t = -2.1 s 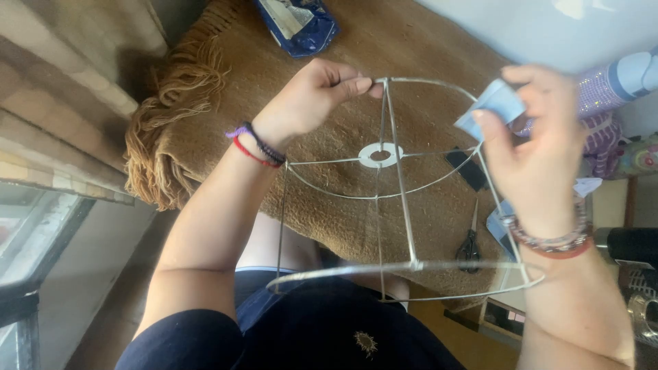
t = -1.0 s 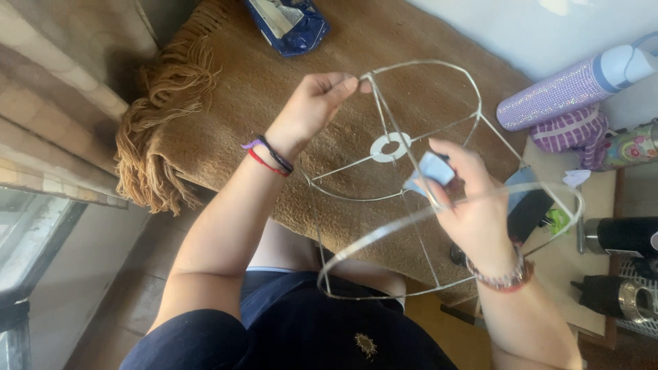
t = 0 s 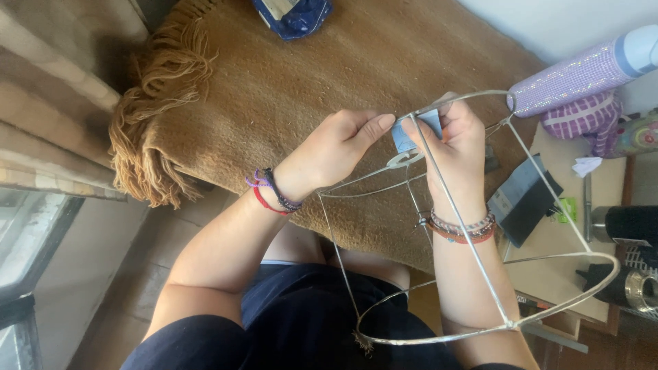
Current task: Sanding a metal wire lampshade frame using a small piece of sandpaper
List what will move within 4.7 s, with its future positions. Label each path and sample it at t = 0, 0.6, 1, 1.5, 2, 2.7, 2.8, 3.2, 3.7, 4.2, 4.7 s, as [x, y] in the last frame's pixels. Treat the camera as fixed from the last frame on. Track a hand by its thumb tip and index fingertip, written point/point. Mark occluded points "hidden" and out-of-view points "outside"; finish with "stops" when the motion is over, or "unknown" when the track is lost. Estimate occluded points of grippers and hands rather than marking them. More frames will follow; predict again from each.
metal wire lampshade frame: [458, 218] [459, 217] [458, 218] [454, 214] [455, 220] [463, 233] [463, 235] [469, 236] [472, 231] stops
small folded blue and gray sandpaper: [416, 129] [416, 130] [414, 137] [408, 134] [420, 129] [444, 127] [471, 120] [439, 137] [471, 121] [456, 127] [445, 164]
left hand: [387, 113]/[385, 147] [387, 114]/[385, 148] [389, 114]/[388, 149] [379, 114]/[393, 134] [380, 119]/[387, 147] [397, 136]/[408, 148] [398, 144]/[396, 162] [410, 144]/[419, 147] [410, 139]/[412, 151] [413, 138]/[412, 153] [388, 146]/[402, 154]
right hand: [401, 116]/[416, 120] [398, 119]/[418, 127] [398, 128]/[419, 135] [387, 125]/[409, 132] [428, 113]/[421, 127] [469, 116]/[461, 142] [470, 103]/[493, 137] [460, 131]/[469, 156] [475, 119]/[484, 113] [450, 122]/[462, 117] [445, 167]/[446, 161]

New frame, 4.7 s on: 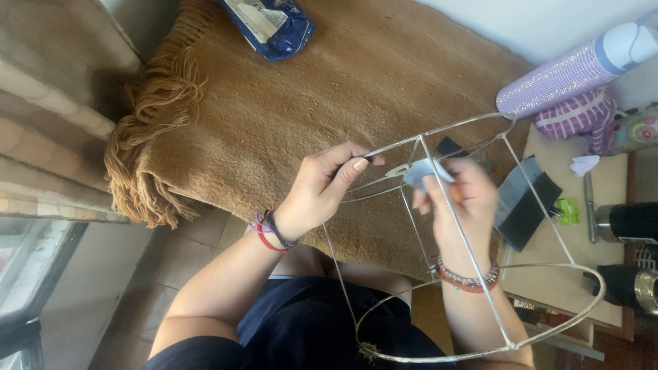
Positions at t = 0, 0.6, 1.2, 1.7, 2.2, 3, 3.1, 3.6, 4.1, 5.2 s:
metal wire lampshade frame: [452, 236] [456, 212] [433, 137] [409, 149] [397, 140] [391, 146] [392, 147] [395, 141] [396, 137] [417, 135]
small folded blue and gray sandpaper: [426, 173] [433, 184] [467, 217] [480, 222] [416, 199] [415, 240] [418, 240] [450, 215] [424, 233] [502, 225]
left hand: [363, 159]/[378, 165] [354, 139]/[365, 164] [460, 105]/[419, 107] [442, 255]/[437, 241] [386, 224]/[363, 209] [391, 246]/[360, 239] [392, 246]/[362, 238] [413, 241]/[405, 231] [415, 232]/[402, 229] [435, 138]/[430, 129]
right hand: [426, 176]/[426, 170] [438, 183]/[435, 173] [472, 217]/[474, 205] [485, 235]/[486, 230] [416, 203]/[420, 198] [417, 246]/[414, 219] [417, 247]/[414, 223] [450, 225]/[454, 211] [424, 242]/[424, 224] [499, 234]/[506, 219]

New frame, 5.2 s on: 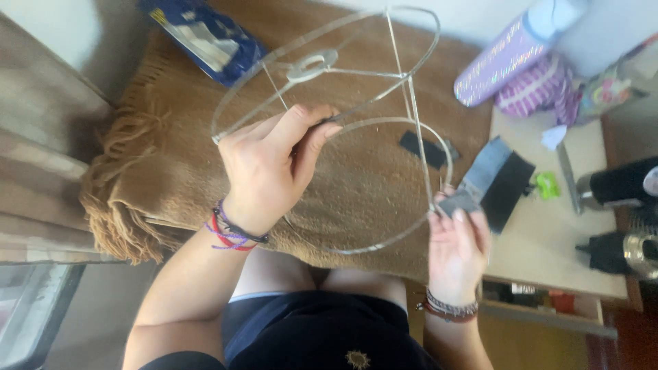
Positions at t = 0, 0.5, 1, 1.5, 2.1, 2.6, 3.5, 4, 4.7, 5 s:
metal wire lampshade frame: [344, 128] [385, 161] [338, 139] [344, 137] [379, 137] [383, 137] [399, 134] [403, 132] [400, 132] [398, 129]
small folded blue and gray sandpaper: [456, 205] [480, 199] [430, 169] [488, 157] hidden hidden hidden hidden hidden hidden
left hand: [333, 124]/[331, 117] [280, 152]/[292, 140] [250, 190]/[229, 178] [295, 164]/[290, 192] [371, 170]/[356, 209] [381, 171]/[365, 209] [412, 161]/[395, 205] [413, 160]/[400, 204] [409, 169]/[392, 208] [402, 153]/[392, 200]
right hand: [456, 214]/[459, 198] [483, 206]/[479, 191] [450, 177]/[447, 165] [488, 166]/[488, 151] [362, 229]/[351, 223] [361, 230]/[361, 235] [385, 236]/[381, 234] [388, 236]/[381, 232] [387, 231]/[381, 228] [387, 230]/[380, 227]

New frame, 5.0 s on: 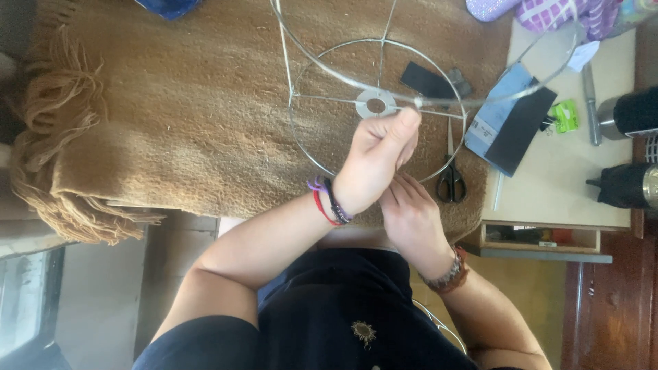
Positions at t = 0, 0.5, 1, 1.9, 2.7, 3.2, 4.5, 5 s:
metal wire lampshade frame: [406, 72] [403, 68] [331, 63] [297, 66] [302, 70] [290, 61] [275, 43] [278, 39]
small folded blue and gray sandpaper: hidden hidden [352, 173] [355, 144] [343, 160] [338, 159] [394, 124] [391, 124]
left hand: [412, 106]/[399, 168] [412, 110]/[396, 166] [320, 112]/[320, 174] [290, 191]/[290, 178] [294, 190]/[288, 180] [296, 193]/[291, 183] [309, 189]/[306, 187] [307, 183]/[304, 186]
right hand: [389, 191]/[381, 186] [387, 185]/[383, 181] [361, 172]/[366, 180] [366, 158]/[356, 151] [354, 167]/[346, 162] [349, 173]/[338, 167] [399, 141]/[387, 135] [397, 145]/[382, 140]

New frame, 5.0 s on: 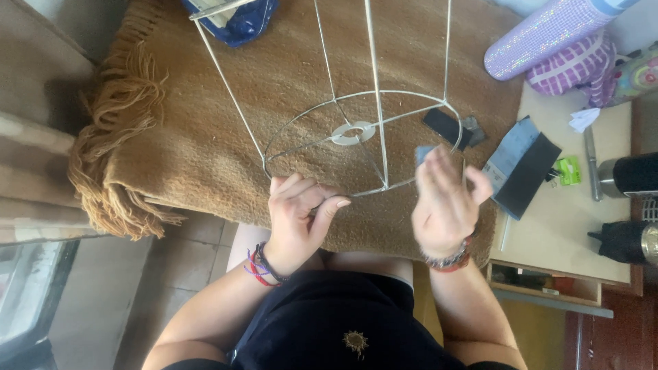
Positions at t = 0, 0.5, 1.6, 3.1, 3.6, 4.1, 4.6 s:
metal wire lampshade frame: [342, 77] [339, 78] [371, 133] [379, 112] [368, 91] [376, 111] [386, 121]
small folded blue and gray sandpaper: [425, 156] [436, 155] [381, 222] [312, 202] [319, 182] [301, 195] [296, 193]
left hand: [349, 198]/[343, 201] [344, 196]/[342, 204] [357, 237]/[335, 232] [315, 215]/[283, 187] [297, 166]/[249, 113] [256, 93]/[263, 129] [262, 95]/[266, 131]
right hand: [428, 175]/[415, 170] [433, 173]/[421, 166] [388, 230]/[377, 227] [336, 196]/[320, 212] [320, 177]/[303, 176] [313, 193]/[293, 191] [313, 197]/[289, 194]

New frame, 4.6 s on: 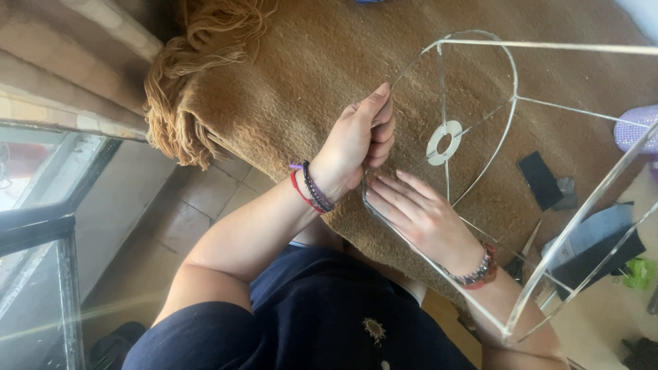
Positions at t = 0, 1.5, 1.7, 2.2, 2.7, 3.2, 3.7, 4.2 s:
metal wire lampshade frame: [519, 175] [527, 184] [527, 184] [530, 192] [527, 188] [525, 186] [527, 203] [526, 212]
small folded blue and gray sandpaper: [369, 197] [371, 194] [371, 198] [372, 203] [371, 197] [372, 189] [389, 187] [381, 190]
left hand: [386, 82]/[371, 123] [385, 87]/[370, 124] [386, 87]/[372, 127] [391, 94]/[378, 132] [386, 93]/[371, 129] [380, 92]/[369, 127] [396, 94]/[382, 133] [399, 95]/[382, 133]
right hand: [385, 208]/[362, 195] [385, 210]/[365, 196] [388, 212]/[368, 198] [382, 205]/[364, 194] [387, 217]/[368, 202] [388, 221]/[368, 204] [397, 192]/[385, 186] [388, 202]/[372, 197]

